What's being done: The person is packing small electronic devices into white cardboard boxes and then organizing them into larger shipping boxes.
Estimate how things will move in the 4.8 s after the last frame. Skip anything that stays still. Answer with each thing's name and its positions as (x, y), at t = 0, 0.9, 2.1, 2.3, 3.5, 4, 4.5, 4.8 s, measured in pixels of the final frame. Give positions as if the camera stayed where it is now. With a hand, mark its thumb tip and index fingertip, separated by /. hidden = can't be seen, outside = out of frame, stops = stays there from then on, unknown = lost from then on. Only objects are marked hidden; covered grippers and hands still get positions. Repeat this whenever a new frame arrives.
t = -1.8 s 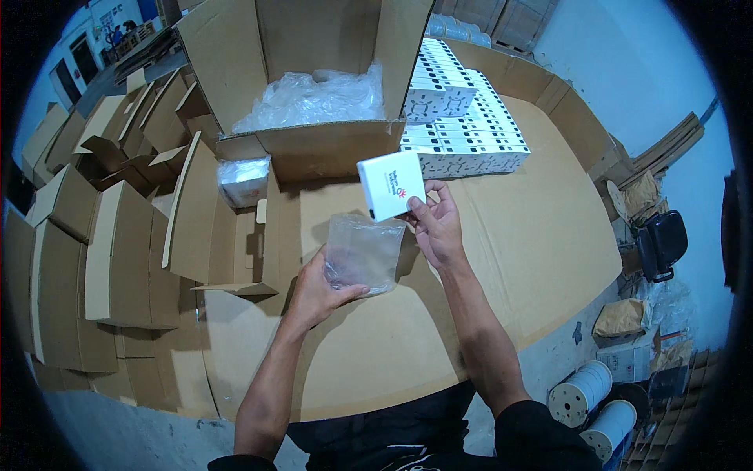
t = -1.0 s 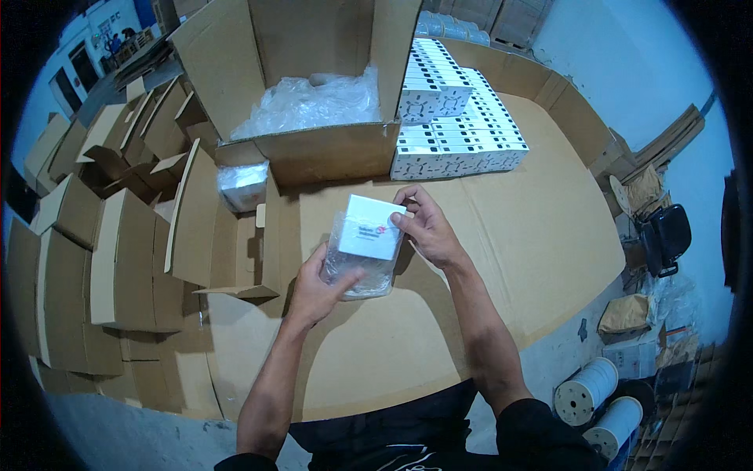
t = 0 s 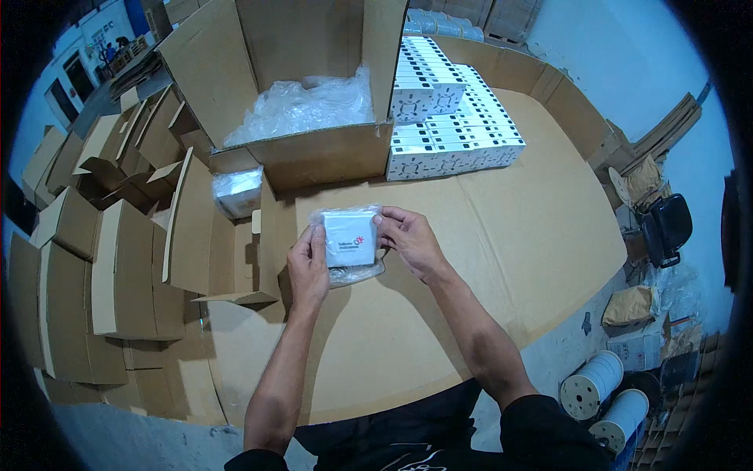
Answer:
small white device with logo: (349, 238) (349, 238) (351, 249) (347, 249) (350, 248) (325, 182) (243, 175) (233, 192)
clear plastic bag: (348, 247) (349, 233) (347, 244) (344, 246) (347, 248) (319, 183) (241, 176) (230, 192)
left hand: (321, 227)/(328, 227) (306, 223)/(319, 208) (333, 235)/(321, 244) (329, 237)/(321, 240) (350, 251)/(339, 227) (354, 301)/(334, 269) (355, 290)/(342, 265) (357, 290)/(345, 265)
right hand: (376, 217)/(366, 213) (360, 237)/(358, 207) (386, 223)/(382, 205) (373, 244)/(364, 238) (373, 247)/(361, 229) (367, 181)/(358, 164) (285, 175)/(281, 158) (275, 178)/(269, 163)

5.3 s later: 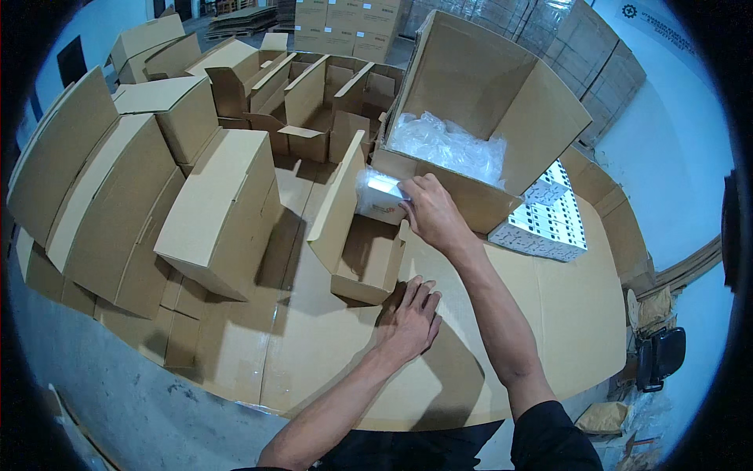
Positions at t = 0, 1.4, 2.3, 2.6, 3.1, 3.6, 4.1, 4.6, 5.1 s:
clear plastic bag: (381, 197) (392, 208) stops
small white device with logo: hidden (549, 194) (559, 211) (513, 252) (462, 262) (465, 266) (479, 267) stops
clear plastic bag: hidden hidden hidden hidden hidden hidden hidden (419, 132) (477, 111)
left hand: (438, 318)/(436, 295) (418, 302)/(424, 285) (427, 285)/(430, 273) (439, 257)/(437, 249) (446, 266)/(436, 233) (440, 277)/(440, 241) (476, 196)/(476, 189) (399, 146)/(405, 132) (468, 98)/(458, 88)
right hand: (406, 205)/(403, 190) (555, 214)/(564, 191) (560, 217)/(566, 206) (508, 260)/(516, 246) (466, 280)/(477, 258) (466, 283)/(478, 255) (481, 285)/(489, 258) (478, 279)/(484, 260) (477, 275)/(484, 258)

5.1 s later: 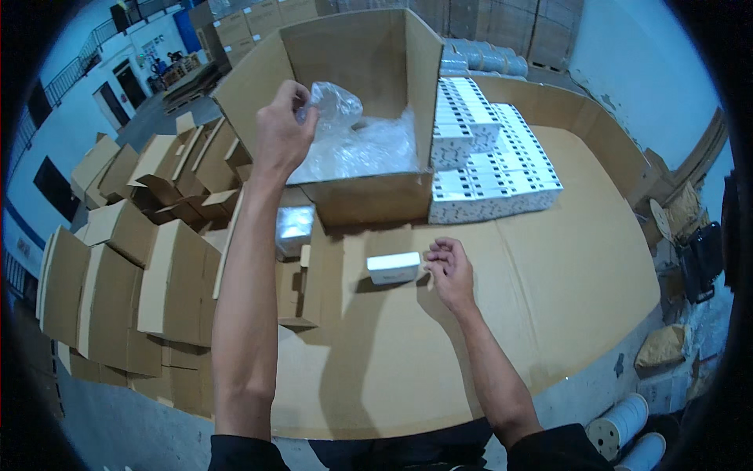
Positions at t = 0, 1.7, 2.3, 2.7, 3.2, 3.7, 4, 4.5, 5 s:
clear plastic bag: (333, 110) (389, 321) (394, 311) (392, 315) (403, 313) (394, 317) (385, 318) (399, 314) (399, 315)
left hand: (315, 105)/(302, 101) (372, 291)/(373, 295) (356, 286)/(365, 293) (353, 289)/(364, 301) (364, 298)/(371, 304) (375, 299)/(378, 310) (346, 287)/(358, 290) (395, 337)/(389, 313) (397, 335)/(391, 309)
right hand: (433, 262)/(436, 243) (415, 294)/(416, 298) (406, 314)/(403, 297) (430, 314)/(406, 290) (421, 294)/(421, 303) (425, 284)/(416, 296) (410, 297)/(405, 300) (443, 278)/(448, 268) (419, 295)/(418, 288)

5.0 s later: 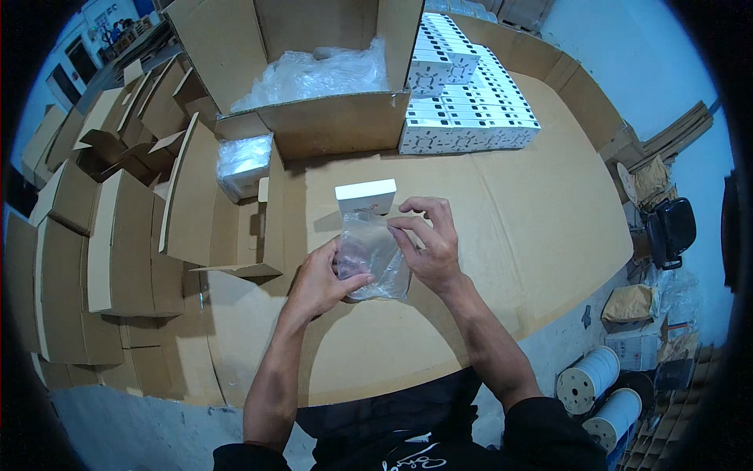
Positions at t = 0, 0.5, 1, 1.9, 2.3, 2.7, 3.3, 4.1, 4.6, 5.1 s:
small white device with logo: (366, 197) (366, 197) (366, 197) (410, 158) (383, 177) (386, 184) (374, 223) (357, 230) (355, 232) (368, 224)
clear plastic bag: (373, 256) (369, 257) (370, 256) (361, 245) (360, 246) (361, 246) (363, 249) (355, 239) (354, 234) (368, 220)
left hand: (372, 279)/(362, 250) (369, 277)/(358, 246) (370, 287)/(357, 251) (365, 274)/(352, 239) (362, 272)/(348, 239) (362, 270)/(348, 239) (359, 249)/(354, 233) (329, 217)/(330, 205) (318, 213)/(328, 199) (333, 218)/(330, 194)
right hand: (395, 231)/(395, 222) (379, 242)/(379, 226) (388, 217)/(374, 199) (427, 177)/(437, 165) (413, 187)/(422, 179) (416, 188)/(421, 180) (395, 208)/(401, 199) (377, 211)/(367, 205) (383, 198)/(372, 183) (399, 188)/(394, 165)

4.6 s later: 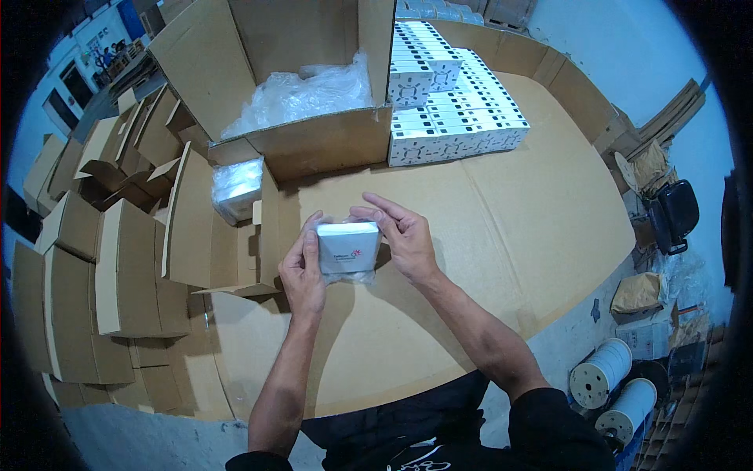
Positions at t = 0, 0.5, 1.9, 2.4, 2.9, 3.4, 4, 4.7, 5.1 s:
small white device with logo: (348, 247) (360, 239) (347, 243) (360, 237) (352, 238) (359, 238) (353, 240) (265, 152) (239, 190)
clear plastic bag: (347, 250) (359, 235) (348, 236) (359, 237) (350, 233) (356, 235) (351, 240) (262, 151) (236, 191)
left hand: (310, 232)/(320, 217) (324, 236)/(321, 213) (314, 229)/(311, 213) (339, 238)/(338, 227) (325, 229)/(319, 240) (334, 237)/(321, 237) (354, 242)/(344, 219) (357, 330)/(334, 297) (353, 328)/(335, 297)
right hand: (372, 212)/(362, 198) (386, 202)/(382, 179) (363, 245)/(359, 216) (377, 235)/(367, 219) (374, 217)/(371, 202) (376, 224)/(365, 221) (378, 236)/(367, 220) (303, 159)/(298, 140) (273, 179)/(263, 162)

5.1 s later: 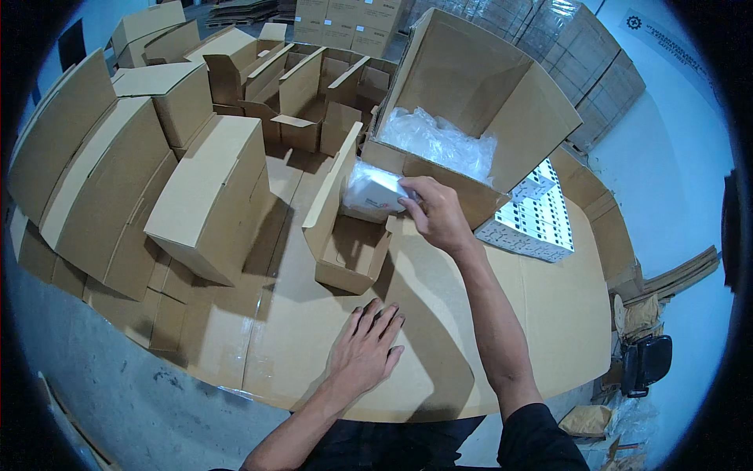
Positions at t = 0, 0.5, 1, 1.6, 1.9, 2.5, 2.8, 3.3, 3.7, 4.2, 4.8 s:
small white device with logo: (380, 192) (366, 203) (370, 204) (370, 204) (370, 204) (370, 204) (370, 204) (370, 204) (370, 204) (370, 204) hidden
clear plastic bag: (376, 191) (364, 202) (368, 202) (368, 202) (368, 202) (368, 202) (368, 202) (368, 202) (368, 202) (368, 202) hidden
small white device with logo: hidden hidden hidden (534, 185) (534, 184) (543, 221) (491, 247) (453, 252) (450, 261) stops
left hand: (400, 350)/(398, 318) (399, 349)/(398, 319) (398, 339)/(403, 309) (412, 290)/(418, 270) (411, 287)/(418, 269) (421, 275)/(424, 262) (432, 257)/(435, 259) (429, 261)/(428, 247) (421, 268)/(424, 250) (432, 259)/(425, 236) (432, 135)/(434, 124)
right hand: (406, 199)/(404, 181) (378, 209)/(380, 200) (416, 258)/(421, 227) (540, 202)/(550, 184) (537, 197)/(550, 177) (543, 226)/(548, 216) (491, 258)/(498, 243) (455, 271)/(482, 241) (451, 277)/(475, 241) (446, 287)/(472, 252) (439, 291)/(463, 259)

